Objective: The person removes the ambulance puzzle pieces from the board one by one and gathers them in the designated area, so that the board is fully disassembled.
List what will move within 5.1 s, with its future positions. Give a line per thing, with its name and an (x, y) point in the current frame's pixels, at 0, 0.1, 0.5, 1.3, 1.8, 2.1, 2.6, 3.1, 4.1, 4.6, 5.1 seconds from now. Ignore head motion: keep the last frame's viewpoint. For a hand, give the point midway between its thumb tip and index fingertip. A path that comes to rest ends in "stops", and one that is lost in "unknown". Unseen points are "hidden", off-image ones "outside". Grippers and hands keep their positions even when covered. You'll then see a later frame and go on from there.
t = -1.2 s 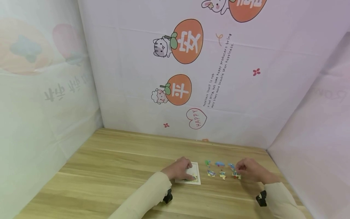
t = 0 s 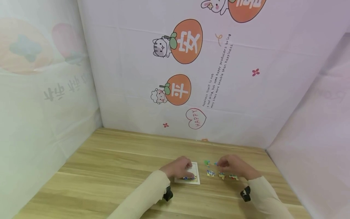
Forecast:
yellow puzzle piece with dark blue stripe: (183, 178) (183, 178) (182, 178) (180, 176) (180, 176) (180, 175) (181, 175) (199, 174) (214, 183) stops
left hand: (196, 172) (195, 171) (187, 172) (183, 175) stops
right hand: (222, 170) (217, 170) (196, 170) (186, 175) (186, 175) (185, 173) (185, 172) (202, 170) (217, 178) (216, 180) (213, 176)

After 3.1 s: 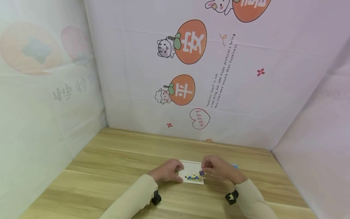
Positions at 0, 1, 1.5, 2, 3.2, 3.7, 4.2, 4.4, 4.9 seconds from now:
yellow puzzle piece with dark blue stripe: (203, 174) (218, 183) stops
right hand: (206, 170) (221, 179) (220, 180) (217, 176) (198, 178) (198, 178) (198, 177) (197, 176) (200, 175)

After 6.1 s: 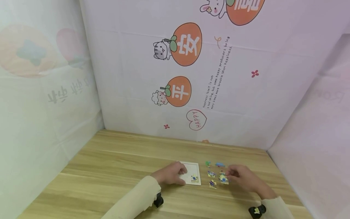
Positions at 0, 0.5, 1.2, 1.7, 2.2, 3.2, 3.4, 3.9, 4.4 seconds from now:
corner puzzle piece with blue wheel: (194, 179) (194, 179) (194, 179) (194, 179) (194, 179) (195, 178) (196, 177) (209, 177) (229, 178)
right hand: (230, 178) (232, 184) (230, 180) (212, 174) (199, 175) (198, 174) (200, 174) (212, 173) (233, 175)

